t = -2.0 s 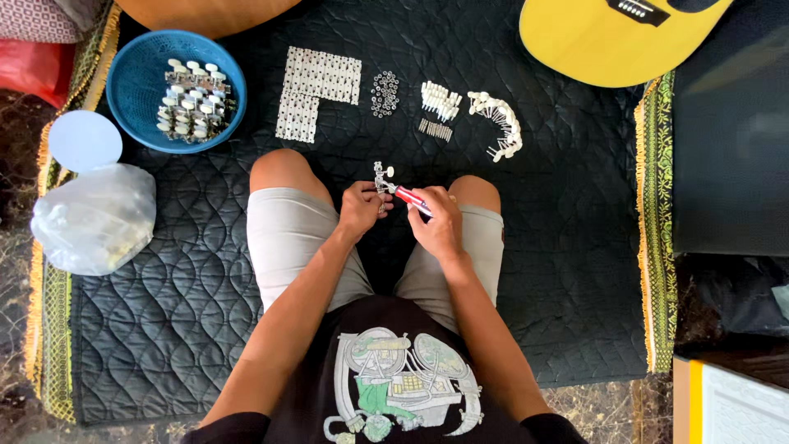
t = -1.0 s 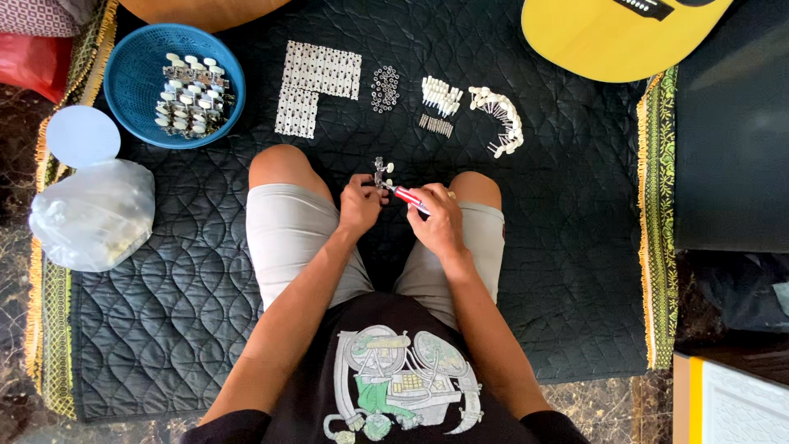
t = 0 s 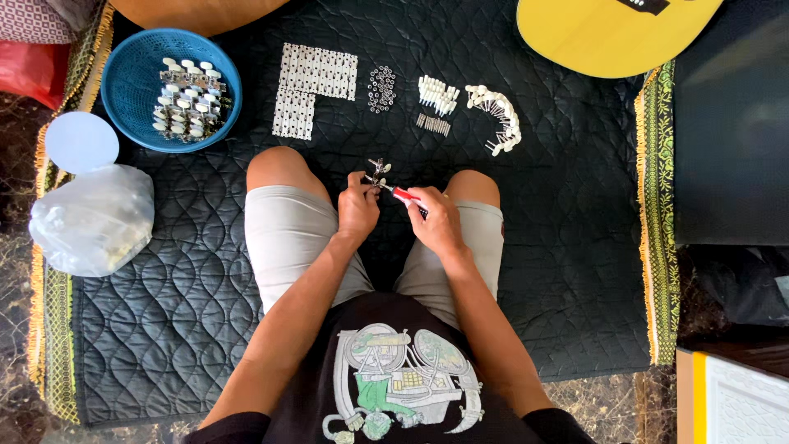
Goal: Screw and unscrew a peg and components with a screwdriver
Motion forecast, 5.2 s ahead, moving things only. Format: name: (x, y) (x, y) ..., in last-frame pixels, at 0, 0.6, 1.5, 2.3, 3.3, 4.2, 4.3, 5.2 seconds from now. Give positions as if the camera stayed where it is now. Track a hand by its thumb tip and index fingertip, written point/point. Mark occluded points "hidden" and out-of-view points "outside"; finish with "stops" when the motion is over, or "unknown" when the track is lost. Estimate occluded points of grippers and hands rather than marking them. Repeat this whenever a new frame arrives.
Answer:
right hand: (408, 202)/(406, 192) (410, 201)/(408, 192) (406, 201)/(407, 193) (411, 196)/(412, 188) (415, 193)/(414, 187) stops

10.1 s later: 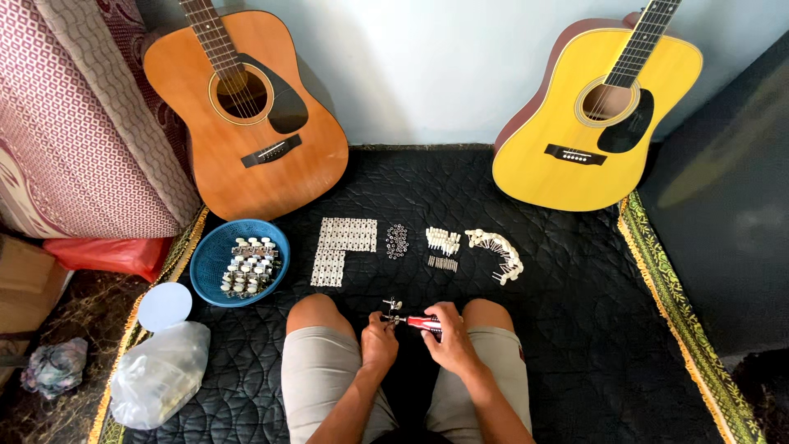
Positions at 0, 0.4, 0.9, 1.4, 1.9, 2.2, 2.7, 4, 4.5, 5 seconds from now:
right hand: (424, 330)/(426, 314) (422, 330)/(425, 314) (427, 333)/(428, 318) (428, 331)/(429, 319) (425, 329)/(427, 319) (425, 332)/(428, 314) (425, 328)/(423, 322) (421, 337)/(417, 325) stops

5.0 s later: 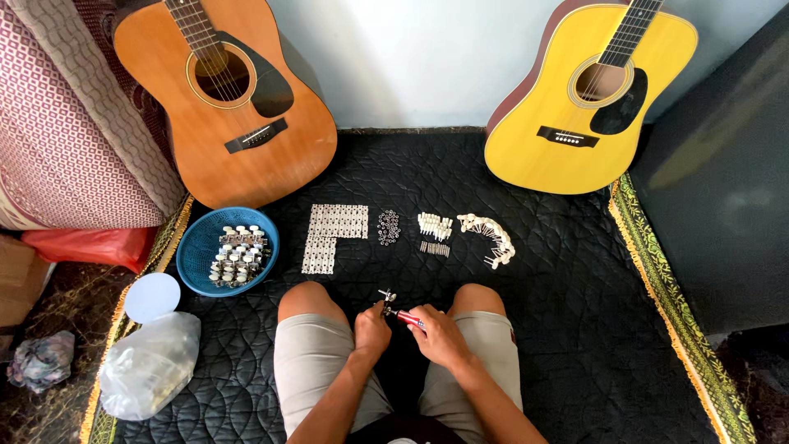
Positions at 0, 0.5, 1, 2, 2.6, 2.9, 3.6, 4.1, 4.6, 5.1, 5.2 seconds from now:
flag-patterned screwdriver: (411, 319) (411, 320) (410, 317) (409, 316) (399, 318) (407, 337) stops
left hand: (379, 316)/(387, 308) (378, 319)/(386, 312) (381, 315)/(387, 304) (383, 310)/(383, 297) (387, 301)/(387, 294) (388, 303)/(388, 298) (395, 303)/(395, 301) (388, 303)/(388, 301) (389, 303)/(390, 302) (395, 304)/(394, 302) (396, 303)/(396, 300)
right hand: (412, 327)/(410, 317) (411, 326)/(412, 321) (409, 323)/(408, 311) (409, 316)/(411, 315) (401, 336)/(402, 312) (400, 304)/(400, 301) (397, 305)/(400, 309) (392, 314)/(394, 306) (394, 313)/(393, 303) (399, 306)/(402, 316) (401, 305)/(403, 313)

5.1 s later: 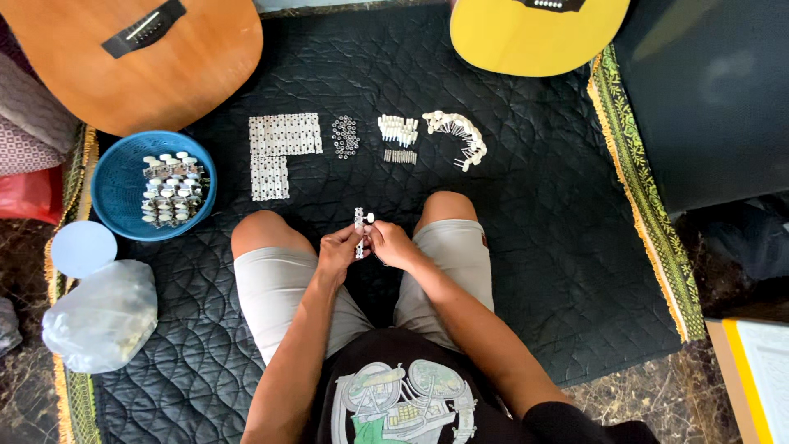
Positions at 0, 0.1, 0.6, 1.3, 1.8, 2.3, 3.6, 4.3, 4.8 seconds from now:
metal guitar tuner plate with white pegs: (360, 232) (361, 231) (361, 225) (364, 214) (360, 215) (360, 221) (361, 224) (365, 226) (357, 224)
tuning peg with white button: hidden hidden hidden (461, 172) (412, 192) (377, 231) (375, 237) (379, 239) (370, 236)
left hand: (363, 227)/(362, 224) (364, 225)/(364, 222) (362, 219)/(363, 219) (370, 218)/(367, 209) (365, 224)/(362, 207) (363, 230)/(362, 213) (365, 236)/(365, 217) (370, 241)/(367, 218) (363, 234)/(360, 216)
right hand: (367, 228)/(373, 237) (369, 227)/(373, 235) (474, 170)/(477, 167) (460, 171)/(467, 172) (414, 198)/(413, 192) (373, 235)/(372, 227) (374, 235)/(369, 230) (380, 241)/(374, 235) (371, 240)/(368, 232)

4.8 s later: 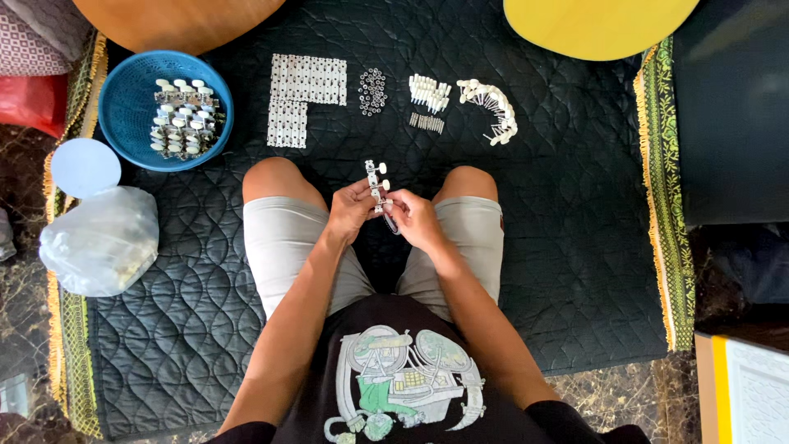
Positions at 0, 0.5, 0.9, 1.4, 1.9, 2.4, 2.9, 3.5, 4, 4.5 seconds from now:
right hand: (387, 205)/(385, 196) (393, 197)/(392, 199) (386, 204)/(383, 194) (385, 201)/(387, 191) (392, 201)/(393, 211) (387, 202)/(386, 195) (392, 198)/(387, 201) stops

